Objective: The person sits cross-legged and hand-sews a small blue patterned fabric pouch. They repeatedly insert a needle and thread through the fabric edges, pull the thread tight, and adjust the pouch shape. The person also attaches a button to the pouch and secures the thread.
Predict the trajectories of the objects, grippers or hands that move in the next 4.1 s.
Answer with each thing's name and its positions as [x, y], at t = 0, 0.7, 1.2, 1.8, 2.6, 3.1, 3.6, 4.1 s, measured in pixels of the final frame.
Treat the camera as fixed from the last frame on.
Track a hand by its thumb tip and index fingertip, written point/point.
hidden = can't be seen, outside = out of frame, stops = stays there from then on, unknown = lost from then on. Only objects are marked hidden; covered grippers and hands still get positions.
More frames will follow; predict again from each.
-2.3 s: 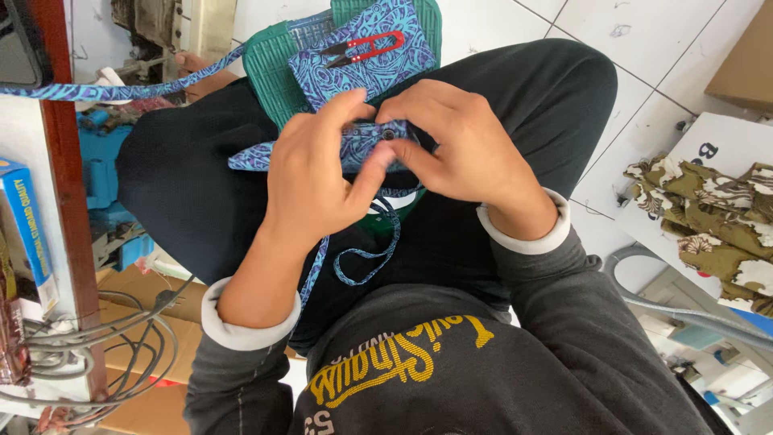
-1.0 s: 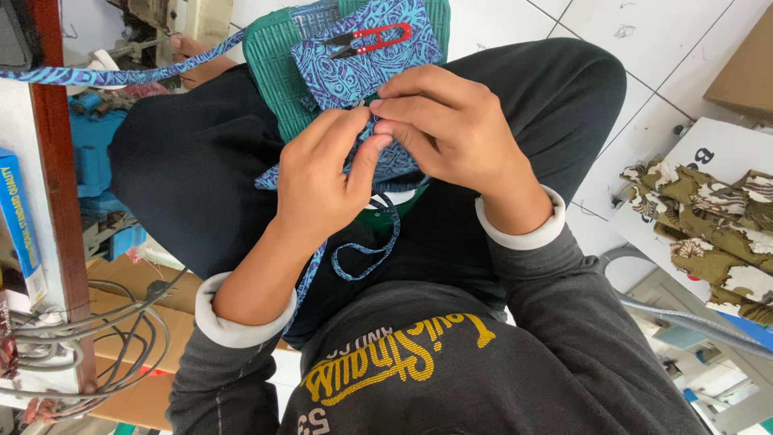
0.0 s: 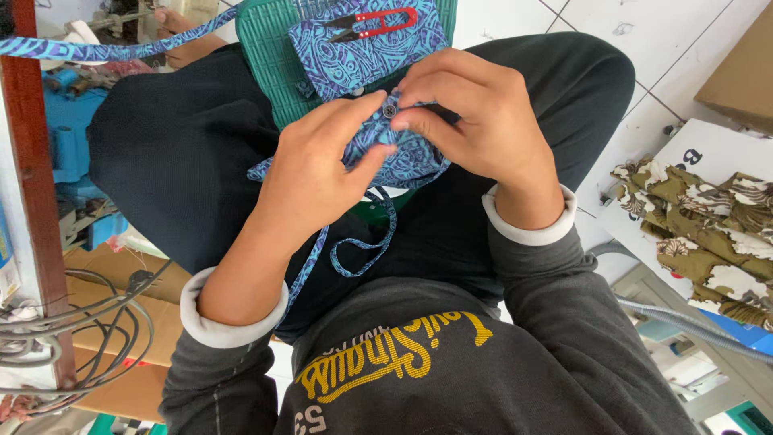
blue patterned fabric pouch with strap: [374, 151] [385, 149] [389, 162] [386, 159] [383, 172] stops
left hand: [391, 149]/[381, 98] [390, 121]/[380, 90] [389, 112]/[386, 99] [381, 131]/[367, 91] [391, 137]/[385, 114] [390, 135]/[381, 104] [393, 151]/[383, 112] [395, 146]/[383, 117]
right hand: [391, 126]/[409, 102] [403, 98]/[408, 89] [402, 104]/[399, 90] [402, 97]/[409, 95] [401, 127]/[404, 116] [392, 123]/[394, 109] [412, 134]/[413, 132] [401, 130]/[401, 120]

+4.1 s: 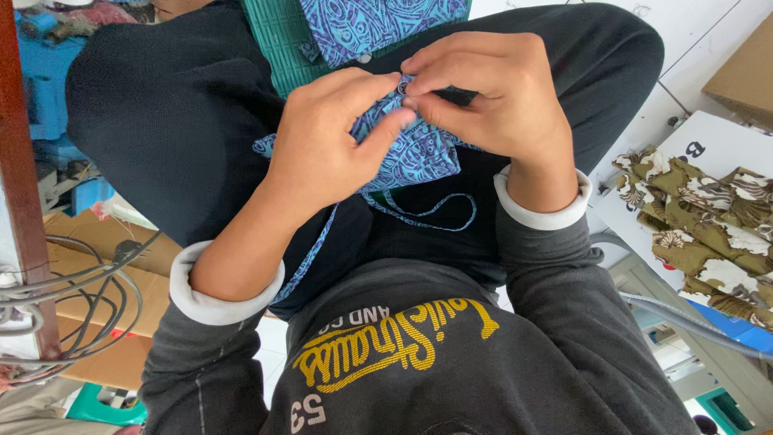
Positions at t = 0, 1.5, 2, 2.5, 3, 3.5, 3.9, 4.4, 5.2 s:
blue patterned fabric pouch with strap: [393, 143] [407, 170] [418, 163] [394, 129] [398, 103] [386, 76] [411, 34] [409, 53] [347, 29]
left hand: [409, 116]/[399, 82] [418, 143]/[407, 125] [431, 144]/[419, 133] [418, 113]/[406, 109] [422, 104]/[411, 49] [329, 13]/outside [414, 88]/[421, 51] [439, 108]/[422, 88] [341, 32]/[333, 15]
right hand: [417, 99]/[419, 86] [392, 106]/[398, 63] [412, 111]/[403, 76] [418, 99]/[401, 74] [478, 70]/[474, 89] [499, 120]/[489, 102] [435, 113]/[429, 98] [422, 89]/[428, 70] [389, 123]/[401, 132]

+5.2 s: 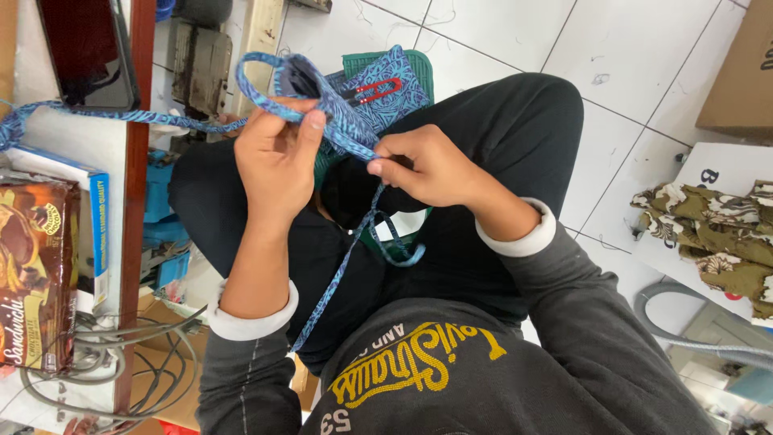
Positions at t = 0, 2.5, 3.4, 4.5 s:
blue patterned fabric pouch with strap: [329, 111] hidden [368, 187] [378, 129]
left hand: [323, 111]/[318, 104] [435, 43]/[415, 14] [411, 152]/[401, 149] [387, 89]/[398, 78]
right hand: [368, 167]/[380, 174] [635, 324]/[626, 323] [560, 114]/[564, 89] [385, 107]/[389, 100]

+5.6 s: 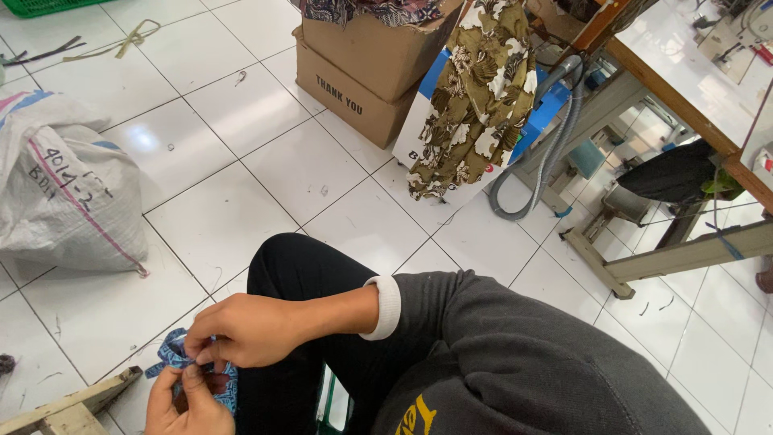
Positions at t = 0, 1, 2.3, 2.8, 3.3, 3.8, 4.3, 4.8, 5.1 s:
blue patterned fabric pouch with strap: [199, 369] [199, 357] [214, 339] [211, 336] [210, 332] [154, 359] [123, 362] [135, 333] [96, 355]
left hand: [192, 363]/[193, 356] [193, 353]/[180, 356] [163, 362]/[158, 362] [162, 362]/[155, 357] [177, 379]/[170, 368] [155, 386]/[140, 383] [127, 409]/[140, 421] [121, 399]/[137, 390] [108, 408]/[116, 395]
right hand: [203, 364]/[200, 361] [203, 354]/[200, 348] [195, 370]/[165, 365] [201, 369]/[168, 360] [201, 367]/[177, 364] [157, 383]/[142, 388] [133, 410]/[121, 413] [126, 379]/[111, 386] [118, 400]/[97, 402]

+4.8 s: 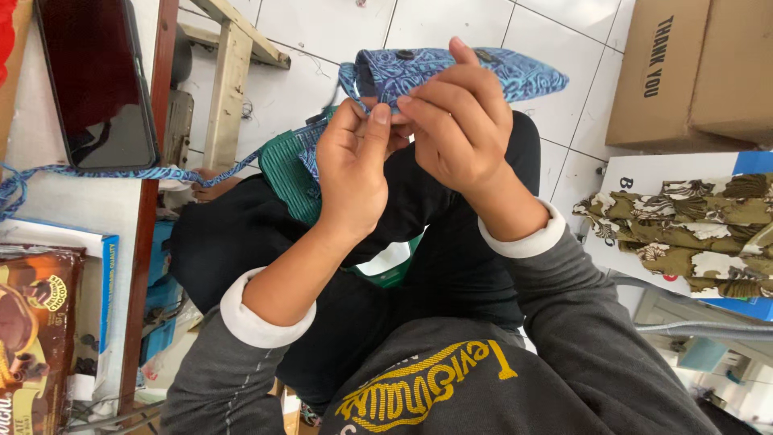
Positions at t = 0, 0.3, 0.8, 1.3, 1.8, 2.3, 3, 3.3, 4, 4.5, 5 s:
blue patterned fabric pouch with strap: [453, 75] [422, 55] [386, 59] [373, 71] [370, 78] [377, 83] stops
left hand: [378, 108]/[387, 114] [370, 104]/[376, 99] [372, 109]/[364, 91] [367, 94]/[350, 73] [371, 103]/[351, 78] [385, 104]/[378, 83] [385, 107]/[368, 106] [386, 110]/[366, 102] [386, 109]/[357, 113] [377, 107]/[365, 96] [370, 114]/[353, 107]
right hand: [400, 99]/[402, 95] [387, 109]/[392, 96] [384, 115]/[393, 106] [383, 103]/[374, 81] [388, 106]/[397, 112] [398, 104]/[407, 94] [389, 104]/[399, 93] [400, 106]/[404, 93] [394, 103]/[400, 89] [386, 100]/[387, 91] [389, 113]/[380, 102]

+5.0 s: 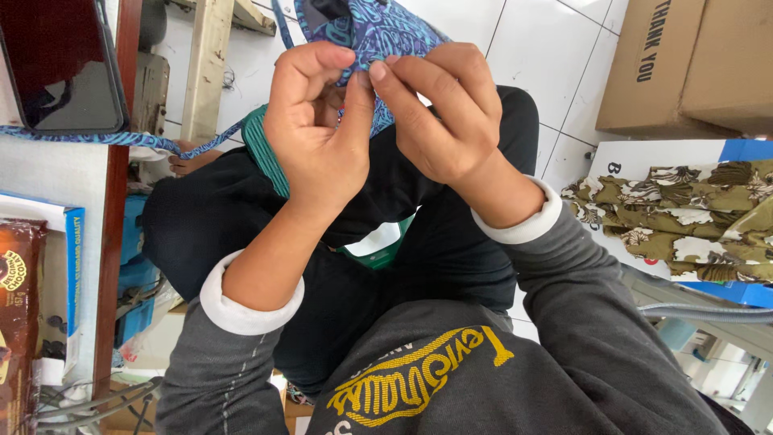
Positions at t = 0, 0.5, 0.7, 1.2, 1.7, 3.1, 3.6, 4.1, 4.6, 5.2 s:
blue patterned fabric pouch with strap: [380, 36] [374, 23] [359, 27] [365, 28] [366, 33] [384, 42] [394, 33] [391, 34] [417, 37] [479, 36]
left hand: [367, 78]/[348, 69] [365, 86]/[339, 78] [366, 85]/[340, 75] [369, 79]/[353, 51] [372, 82]/[363, 39] [382, 104]/[376, 72] [363, 85]/[352, 69] [347, 58]/[342, 41] [353, 58]/[352, 44] [366, 58]/[369, 57]
right hand: [388, 77]/[380, 61] [382, 79]/[388, 55] [391, 79]/[386, 56] [393, 65]/[395, 56] [383, 86]/[400, 71] [404, 93]/[410, 95] [370, 85]/[383, 74] [370, 77]/[365, 46] [386, 54]/[379, 40] [420, 78]/[421, 54]

